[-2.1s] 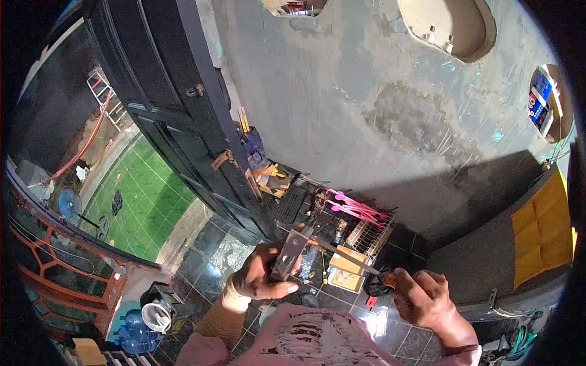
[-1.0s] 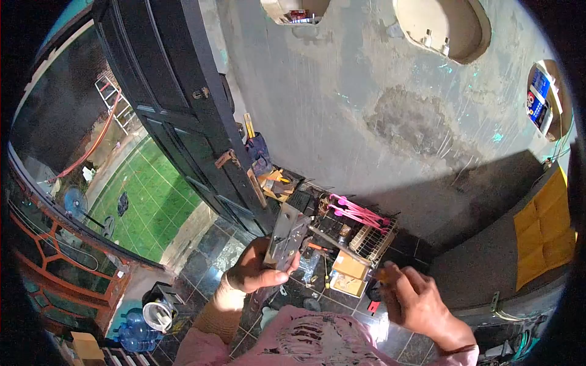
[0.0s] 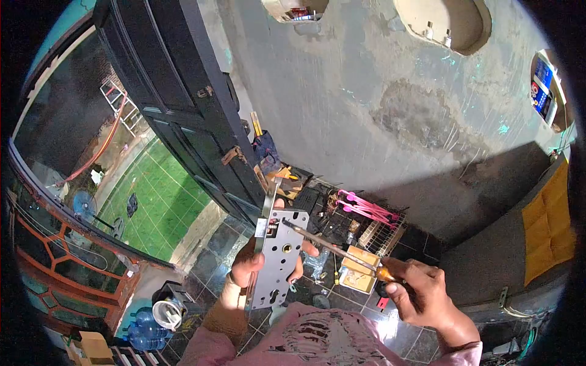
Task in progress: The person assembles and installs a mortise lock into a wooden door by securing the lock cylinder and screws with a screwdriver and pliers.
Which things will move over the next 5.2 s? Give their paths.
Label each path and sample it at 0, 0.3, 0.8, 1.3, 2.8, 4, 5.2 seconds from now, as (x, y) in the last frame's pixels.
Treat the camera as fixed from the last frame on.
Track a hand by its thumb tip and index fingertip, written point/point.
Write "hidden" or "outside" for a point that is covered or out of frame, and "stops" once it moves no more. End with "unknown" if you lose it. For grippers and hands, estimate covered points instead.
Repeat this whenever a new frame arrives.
silver mortise lock body: (277, 258) (285, 265) (290, 272) (280, 276) (289, 224) (299, 219) (291, 213)
orange-handled screwdriver: (353, 258) (357, 258) (361, 269) (359, 265) (345, 272) (340, 289) (328, 282)
left hand: (258, 257)/(277, 199) (263, 260)/(300, 222) (281, 279)/(304, 231) (288, 281)/(301, 259) (275, 194)/(311, 194) (288, 196)/(319, 199) (285, 195)/(303, 197)
right hand: (389, 288)/(387, 262) (387, 287)/(388, 260) (396, 299)/(397, 270) (408, 283)/(393, 270) (384, 295)/(379, 276) (373, 308)/(364, 290) (358, 305)/(355, 288)

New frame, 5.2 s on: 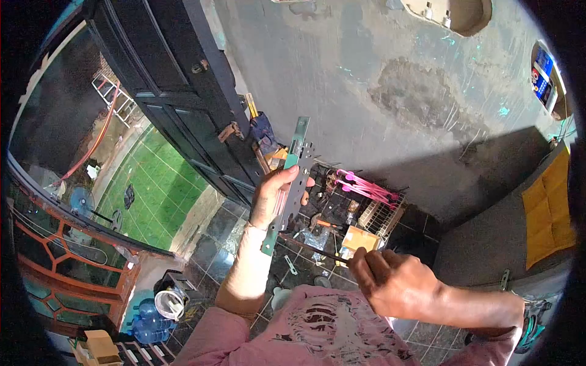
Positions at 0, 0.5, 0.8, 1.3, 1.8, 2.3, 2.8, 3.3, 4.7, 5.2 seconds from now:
silver mortise lock body: (293, 187) (289, 181) (270, 173) (281, 177) (289, 180) (294, 188) (294, 189) (300, 189) (318, 176) (341, 179)
orange-handled screwdriver: (337, 259) (327, 263) (340, 243) (347, 252) (355, 255) (353, 262) (353, 266) (359, 266) (369, 249) (381, 257)
left hand: (286, 167)/(306, 170) (284, 164)/(300, 167) (256, 150)/(283, 149) (262, 151)/(292, 145) (268, 153)/(299, 148) (279, 166)/(310, 166) (283, 168)/(309, 167) (289, 171)/(315, 171) (308, 154)/(332, 162) (325, 161)/(353, 163)
right hand: (369, 283)/(366, 264) (351, 271)/(350, 270) (371, 247)/(364, 253) (372, 267)/(368, 255) (376, 271)/(374, 257) (382, 279)/(374, 263) (381, 292)/(374, 268) (387, 279)/(379, 266) (387, 259)/(385, 255) (399, 275)/(399, 269)

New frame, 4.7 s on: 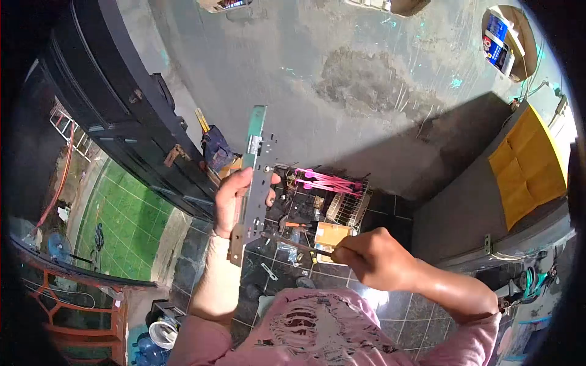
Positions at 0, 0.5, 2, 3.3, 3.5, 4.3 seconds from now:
silver mortise lock body: (255, 188) (278, 187) (291, 186) (286, 189) (289, 199) (254, 201)
orange-handled screwdriver: (320, 252) (335, 258) (353, 240) (349, 247) (348, 245) (304, 226)
left hand: (241, 168)/(267, 171) (258, 172)/(289, 167) (276, 161)/(308, 168) (280, 169)/(302, 177) (290, 182)/(303, 185) (246, 185)/(261, 179)
right hand: (341, 258)/(340, 254) (357, 273)/(356, 266) (378, 259)/(379, 242) (372, 259)/(375, 258) (372, 241)/(370, 256) (315, 238)/(315, 234)

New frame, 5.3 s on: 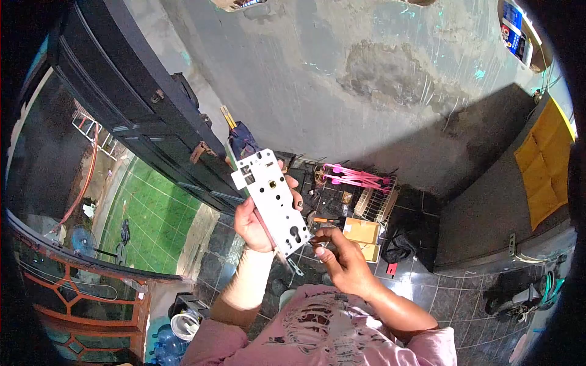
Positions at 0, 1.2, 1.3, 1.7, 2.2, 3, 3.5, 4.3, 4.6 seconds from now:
silver mortise lock body: (275, 202) (276, 211) (272, 212) (266, 212) (263, 216) (254, 216) (283, 229) (288, 234) (289, 235)
orange-handled screwdriver: (317, 242) (318, 235) (313, 235) (307, 234) (324, 234) (316, 249) (323, 247) hidden hidden
left hand: (244, 196)/(277, 161) (261, 213)/(265, 183) (255, 212)/(263, 187) (246, 211)/(257, 187) (248, 216)/(257, 199) (250, 221)/(248, 204) (286, 237)/(277, 220) (291, 241)/(281, 225) (290, 241)/(281, 226)
right hand: (317, 252)/(320, 234) (305, 256)/(310, 228) (302, 256)/(306, 230) (301, 250)/(304, 230) (329, 247)/(329, 240) (321, 255)/(322, 248) (327, 245)/(328, 251) (331, 248)/(337, 246) (319, 240)/(318, 234)

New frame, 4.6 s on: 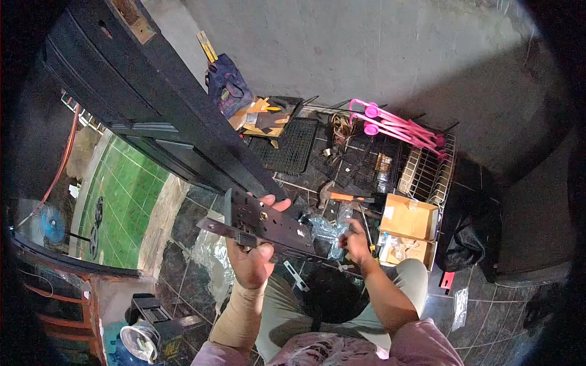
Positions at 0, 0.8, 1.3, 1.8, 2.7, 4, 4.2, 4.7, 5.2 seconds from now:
silver mortise lock body: (270, 225) (307, 255) (316, 243) (341, 238) (337, 251) (312, 232) (319, 224) (341, 237) (293, 239)
silver lock cylinder: hidden hidden hidden (325, 267) (313, 269) hidden hidden hidden (272, 296)
left hand: (271, 248)/(248, 193) (324, 278)/(297, 250) (318, 274)/(300, 235) (320, 250)/(333, 249) (317, 253)/(318, 251) (290, 244)/(290, 239) (305, 246)/(303, 239) (320, 268)/(318, 252) (259, 250)/(268, 246)
right hand: (345, 234)/(343, 222) (330, 207)/(323, 209) (357, 218)/(353, 214) (365, 225)/(365, 219) (363, 239)/(356, 240) (358, 216)/(356, 217) (368, 206)/(358, 204) (394, 190)/(375, 192) (351, 256)/(358, 211)

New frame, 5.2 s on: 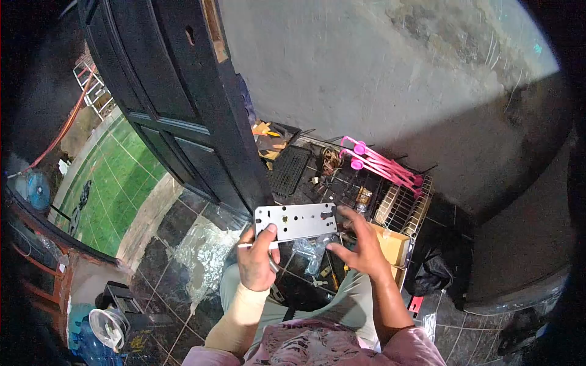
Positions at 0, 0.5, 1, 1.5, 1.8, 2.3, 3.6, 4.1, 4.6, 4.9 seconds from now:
silver mortise lock body: (295, 222) (283, 211) (293, 202) (265, 174) (231, 155) (191, 130) (242, 53) outside outside outside
silver lock cylinder: (273, 265) (260, 253) (271, 234) (226, 217) hidden hidden (186, 126) (168, 63) (179, 53) (180, 51)
left hand: (269, 226)/(275, 227) (248, 222)/(264, 220) (273, 229)/(271, 219) (224, 208)/(222, 188) (226, 191)/(223, 178) (171, 160)/(178, 161) (190, 129)/(194, 101) (168, 58)/(166, 46) (176, 42)/(174, 38) (177, 43)/(176, 40)
right hand: (332, 246)/(341, 212) (305, 249)/(317, 219) (316, 241)/(304, 227) (298, 211)/(271, 205) (263, 198)/(238, 194) (241, 175)/(227, 154) (249, 68)/(252, 64) outside outside outside

